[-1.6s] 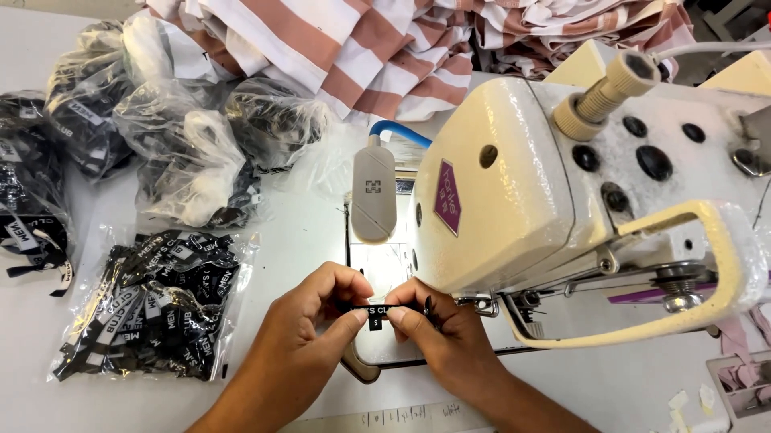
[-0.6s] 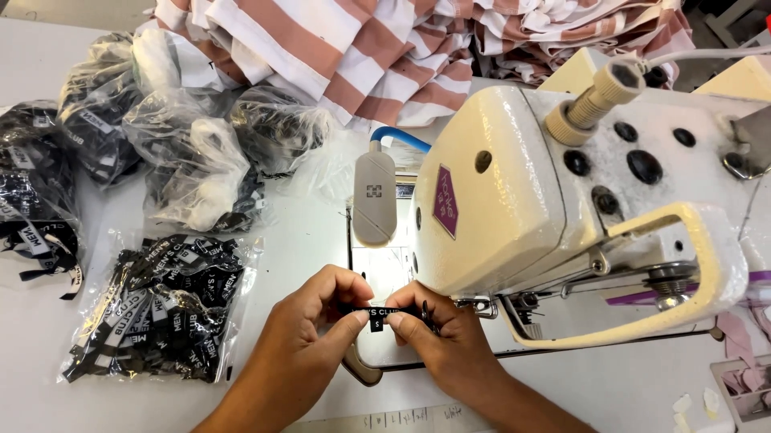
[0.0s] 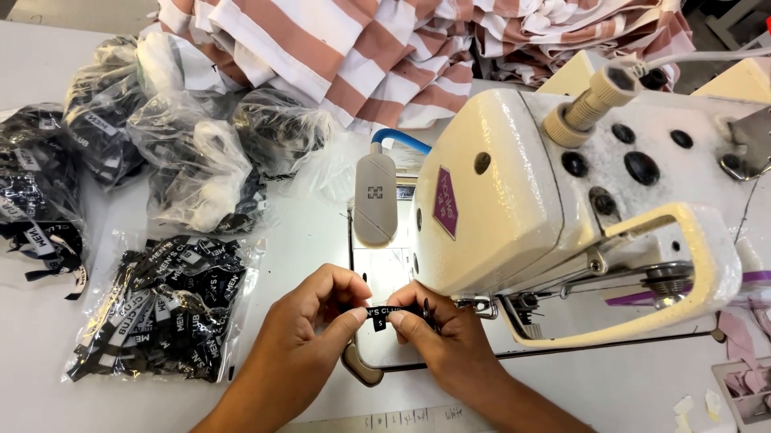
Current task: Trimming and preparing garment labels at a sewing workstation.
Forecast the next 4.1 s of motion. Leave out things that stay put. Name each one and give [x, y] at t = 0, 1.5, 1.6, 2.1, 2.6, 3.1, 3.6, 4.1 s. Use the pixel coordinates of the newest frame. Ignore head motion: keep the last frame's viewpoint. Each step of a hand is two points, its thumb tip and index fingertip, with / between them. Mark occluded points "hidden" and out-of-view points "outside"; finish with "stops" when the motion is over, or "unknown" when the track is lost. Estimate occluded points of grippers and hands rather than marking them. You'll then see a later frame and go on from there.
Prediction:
black brand label with size tag: [378, 313] [370, 331] [370, 331] [363, 324] stops
black thread snips: [429, 313] [421, 324] [419, 332] [407, 321] [403, 325] stops
left hand: [361, 310]/[367, 303] [367, 324]/[367, 341] [366, 327]/[364, 342] [356, 321]/[359, 340] [373, 324]/[358, 338] [357, 323]/[364, 330] [357, 320]/[362, 339] [361, 321]/[363, 339]
right hand: [395, 315]/[388, 322] [384, 325]/[383, 341] [386, 327]/[386, 341] [385, 328]/[400, 325] [384, 332]/[402, 327] stops

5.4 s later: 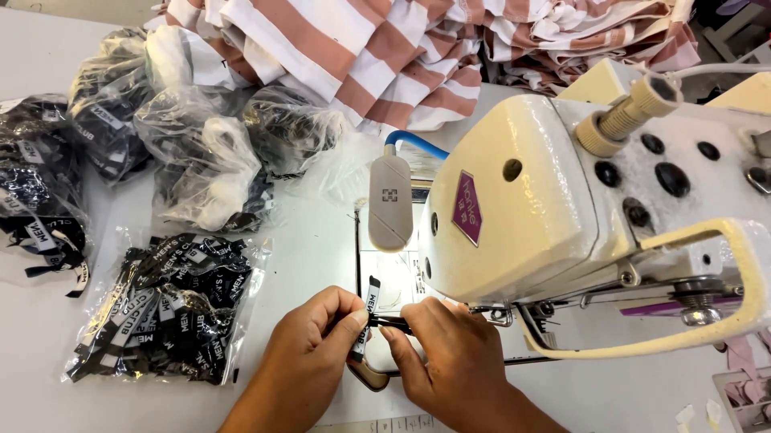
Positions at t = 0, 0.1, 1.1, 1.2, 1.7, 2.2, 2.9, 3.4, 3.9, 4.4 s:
black brand label with size tag: [367, 318] [367, 318] [369, 320] [369, 320] [369, 321] [372, 323] [373, 325] [369, 323] [374, 325] [372, 337]
black thread snips: [399, 324] [399, 324] [404, 323] [402, 326] [398, 329] [400, 332] [403, 327] [398, 327] [398, 328] [418, 371]
right hand: [390, 326]/[409, 334] [390, 326]/[410, 336] [396, 332]/[413, 332] [394, 331]/[410, 334] [391, 332]/[405, 334] [392, 338]/[405, 338] [399, 331]/[415, 341] [394, 332]/[411, 342] [394, 331]/[414, 346] [387, 344]/[392, 353]

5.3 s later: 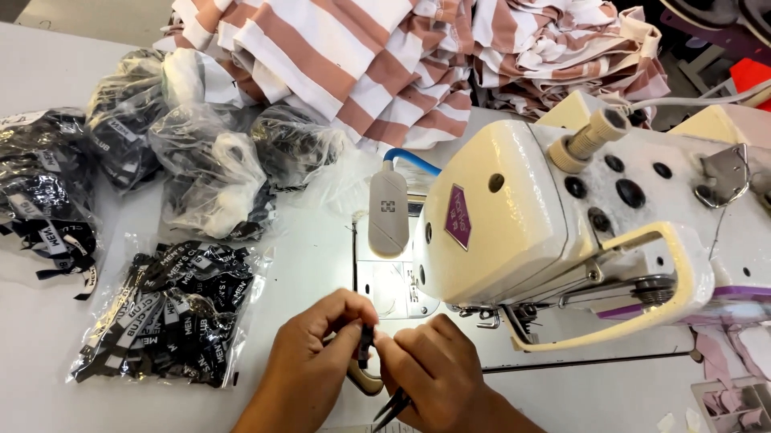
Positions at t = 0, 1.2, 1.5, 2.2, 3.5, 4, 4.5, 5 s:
black brand label with size tag: [366, 340] [378, 338] [375, 336] [375, 335] [371, 335] [373, 334] [383, 339] [373, 334]
black thread snips: [393, 408] [431, 370] [394, 417] [403, 413] [406, 345] [416, 342] [416, 401] [418, 341]
left hand: [359, 326]/[374, 329] [363, 335]/[379, 336] [377, 337]/[368, 338] [373, 343]/[384, 330] [392, 350]/[388, 329] [371, 342]/[387, 322] [371, 341]/[396, 337] [373, 342]/[384, 326]
right hand: [387, 355]/[378, 335] [397, 339]/[393, 343] [405, 383]/[377, 348] [393, 356]/[382, 345] [396, 347]/[408, 330] [400, 346]/[404, 334] [403, 344]/[403, 349] [394, 362]/[408, 323]

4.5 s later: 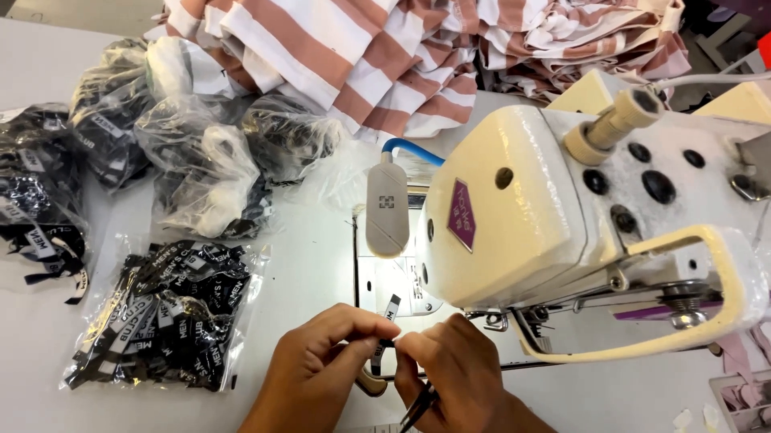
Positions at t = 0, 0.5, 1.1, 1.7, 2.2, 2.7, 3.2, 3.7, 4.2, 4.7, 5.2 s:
black thread snips: [419, 405] [421, 341] [405, 338] [404, 342] [406, 341] [400, 339] [419, 332] [411, 409] [414, 375] [417, 345] [404, 342]
left hand: [372, 339]/[399, 335] [375, 339]/[386, 323] [377, 344]/[387, 326] [374, 348]/[388, 329] [376, 346]/[388, 329] [376, 344]/[390, 327] [377, 344]/[389, 320] [377, 344]/[386, 335] [373, 342]/[391, 341] [377, 346]/[389, 328] [376, 344]/[389, 323]
right hand: [405, 345]/[405, 350] [396, 363]/[411, 320] [399, 340]/[411, 328] [401, 345]/[412, 330] [401, 342]/[414, 327] [398, 340]/[411, 324] [409, 340]/[418, 331] [398, 362]/[396, 364] [397, 385]/[387, 367] [401, 355]/[413, 324] [399, 347]/[411, 325]

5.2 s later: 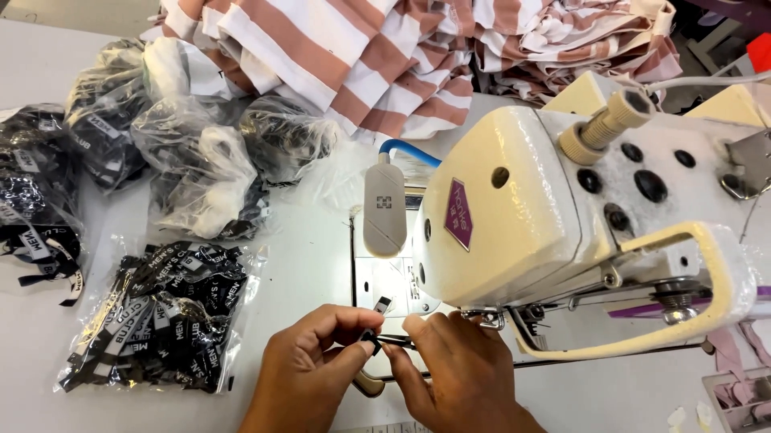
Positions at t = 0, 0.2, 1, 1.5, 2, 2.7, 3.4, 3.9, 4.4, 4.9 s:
black thread snips: [398, 342] [398, 342] [401, 392] [407, 423] [406, 407] [387, 340] [385, 338] [399, 377] [402, 424] [399, 417]
right hand: [392, 346]/[404, 325] [393, 345]/[406, 326] [390, 358]/[389, 331] [394, 371]/[375, 370] [387, 361]/[383, 342] [386, 341]/[398, 328] [384, 340]/[393, 328] [386, 351]/[381, 326] [397, 381]/[384, 364] [384, 359]/[380, 348]

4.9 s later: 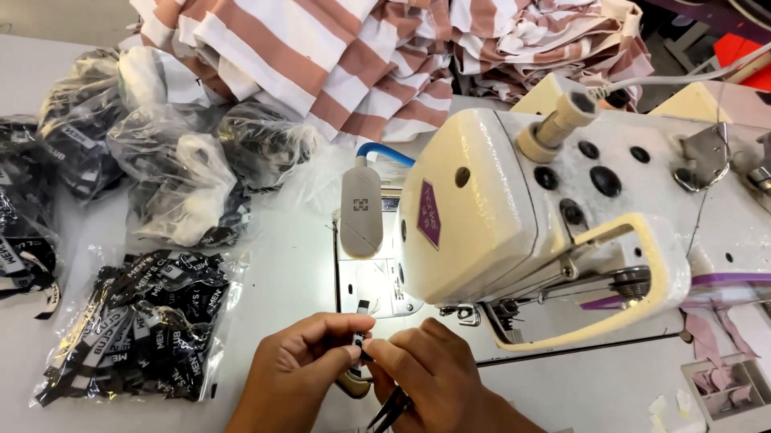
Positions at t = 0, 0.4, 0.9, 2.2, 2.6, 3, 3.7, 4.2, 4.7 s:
black brand label with size tag: [360, 340] [356, 344] [360, 337] [358, 336] [357, 339] [359, 336] [369, 358] [379, 344] [370, 339]
black thread snips: [389, 411] [381, 427] [375, 427] [379, 340] [373, 341] [387, 380] outside [431, 349] [422, 342]
left hand: [354, 351]/[374, 324] [357, 341]/[369, 334] [363, 344]/[373, 327] [354, 349]/[372, 319] [355, 351]/[373, 323] [345, 334]/[369, 315] [370, 348]/[366, 313] [364, 336]/[367, 313] [364, 345]/[366, 320]
right hand: [374, 356]/[369, 345] [369, 382]/[362, 362] [378, 371]/[362, 348] [374, 341]/[394, 331] [372, 343]/[394, 335] [374, 358]/[373, 331] [404, 392]/[396, 400] [397, 344]/[402, 358] [387, 331]/[391, 349]

